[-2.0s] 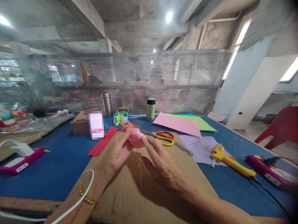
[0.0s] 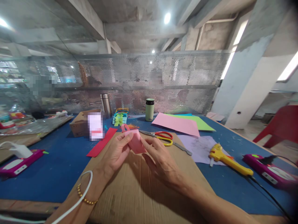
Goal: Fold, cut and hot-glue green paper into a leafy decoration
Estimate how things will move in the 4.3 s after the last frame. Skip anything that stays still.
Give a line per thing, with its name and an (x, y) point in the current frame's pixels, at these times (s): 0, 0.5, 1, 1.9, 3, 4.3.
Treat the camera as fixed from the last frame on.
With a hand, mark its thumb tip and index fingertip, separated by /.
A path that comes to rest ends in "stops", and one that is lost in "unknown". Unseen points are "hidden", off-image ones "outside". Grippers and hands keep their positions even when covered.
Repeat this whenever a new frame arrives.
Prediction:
pink paper basket with handle: (135, 141) (135, 141) (137, 142) (137, 143) (136, 140) (141, 134)
left hand: (136, 133)/(137, 132) (137, 133)/(138, 133) (137, 133)/(139, 134) (139, 135)/(140, 135) (128, 129)/(128, 127) (137, 137)/(132, 127)
right hand: (147, 153)/(137, 138) (146, 152)/(138, 137) (147, 153)/(140, 138) (147, 155)/(139, 141) (153, 144)/(147, 136) (150, 142)/(147, 135)

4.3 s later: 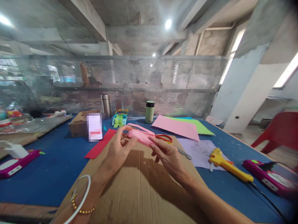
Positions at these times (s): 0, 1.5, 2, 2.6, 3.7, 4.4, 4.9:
pink paper basket with handle: (141, 136) (143, 137) (142, 138) (141, 138) (143, 138) (144, 136) (148, 135)
left hand: (138, 139)/(132, 129) (132, 138)/(130, 143) (131, 139)/(130, 144) (129, 138)/(128, 143) (134, 137)/(131, 140) (135, 138)/(133, 142) (138, 141)/(137, 145)
right hand: (150, 145)/(147, 138) (154, 142)/(149, 138) (154, 141)/(149, 145) (153, 142)/(155, 150) (155, 140)/(150, 138) (152, 142)/(152, 136) (154, 141)/(159, 129)

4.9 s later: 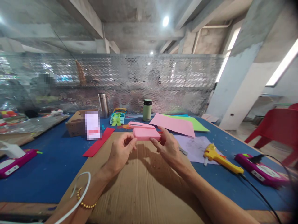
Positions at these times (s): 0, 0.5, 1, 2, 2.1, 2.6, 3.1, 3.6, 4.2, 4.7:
pink paper basket with handle: (146, 133) (148, 131) (145, 167) (149, 159) (149, 160) (148, 161) (146, 161) (145, 160) stops
left hand: (136, 139)/(135, 142) (138, 140)/(136, 143) (143, 158)/(150, 144) (144, 143)/(142, 149) (145, 144)/(145, 149) (144, 146)/(149, 149) (144, 146)/(145, 151) (141, 153)/(144, 142) (140, 154)/(143, 142) (143, 153)/(144, 142)
right hand: (152, 138)/(156, 127) (157, 133)/(154, 131) (154, 153)/(144, 150) (151, 145)/(155, 155) (150, 143)/(155, 152) (148, 142)/(153, 151) (142, 149)/(151, 153) (143, 148)/(149, 155) stops

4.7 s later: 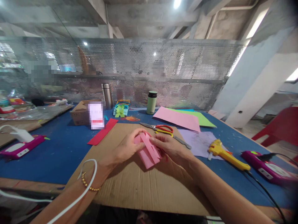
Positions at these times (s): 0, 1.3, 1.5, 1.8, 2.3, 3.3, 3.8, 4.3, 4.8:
pink paper basket with handle: (148, 151) (148, 151) (149, 152) (149, 152) (149, 153) (147, 153) (142, 149) (140, 148) (144, 142)
left hand: (146, 144)/(148, 134) (150, 142)/(149, 135) (152, 145)/(150, 137) (151, 145)/(150, 137) (150, 150)/(148, 135) (149, 136)/(148, 136) (144, 131)/(142, 137) (143, 131)/(141, 135) (145, 132)/(143, 134)
right hand: (149, 138)/(155, 147) (147, 139)/(154, 148) (147, 139)/(151, 148) (145, 138)/(153, 148) (146, 139)/(150, 147) (146, 139)/(149, 146) (145, 142)/(152, 151) (144, 146)/(147, 155) (149, 142)/(153, 145)

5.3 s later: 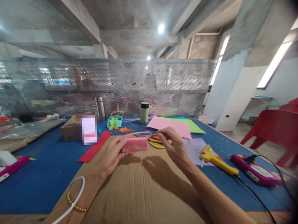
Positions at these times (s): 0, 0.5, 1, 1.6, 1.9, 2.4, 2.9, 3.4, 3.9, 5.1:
pink paper basket with handle: (136, 144) (137, 146) (138, 147) (142, 156) (143, 156) (138, 147) (138, 149) (140, 153) (140, 149) (142, 150)
left hand: (130, 137)/(130, 141) (133, 139)/(134, 138) (136, 141)/(137, 139) (140, 148)/(141, 147) (142, 150)/(143, 148) (134, 142)/(134, 141) (135, 144)/(135, 143) (138, 143)/(137, 145) (138, 143)/(137, 144) (141, 149)/(141, 145)
right hand: (158, 134)/(155, 136) (150, 144)/(144, 142) (151, 140)/(149, 139) (146, 142)/(146, 147) (141, 144)/(145, 152) (154, 135)/(151, 139) (145, 147)/(147, 150) (146, 150)/(148, 152) (146, 145)/(147, 151) (147, 145)/(146, 148)

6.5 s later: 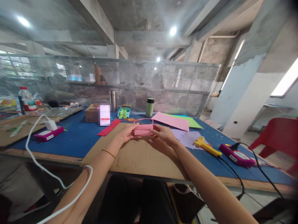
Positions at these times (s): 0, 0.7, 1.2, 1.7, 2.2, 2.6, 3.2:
pink paper basket with handle: (143, 129) (145, 127) (144, 126) (140, 123) (131, 116) (137, 114) (149, 125)
left hand: (139, 123)/(141, 125) (139, 134)/(145, 126) (142, 131)/(141, 126) (137, 129)/(138, 123) (130, 112)/(130, 113) (135, 118)/(135, 113) (146, 127)/(147, 124)
right hand: (149, 129)/(148, 129) (151, 129)/(149, 129) (151, 132)/(147, 128) (151, 133)/(149, 130) (150, 134)/(151, 135) (155, 128)/(153, 126) (154, 130)/(152, 122)

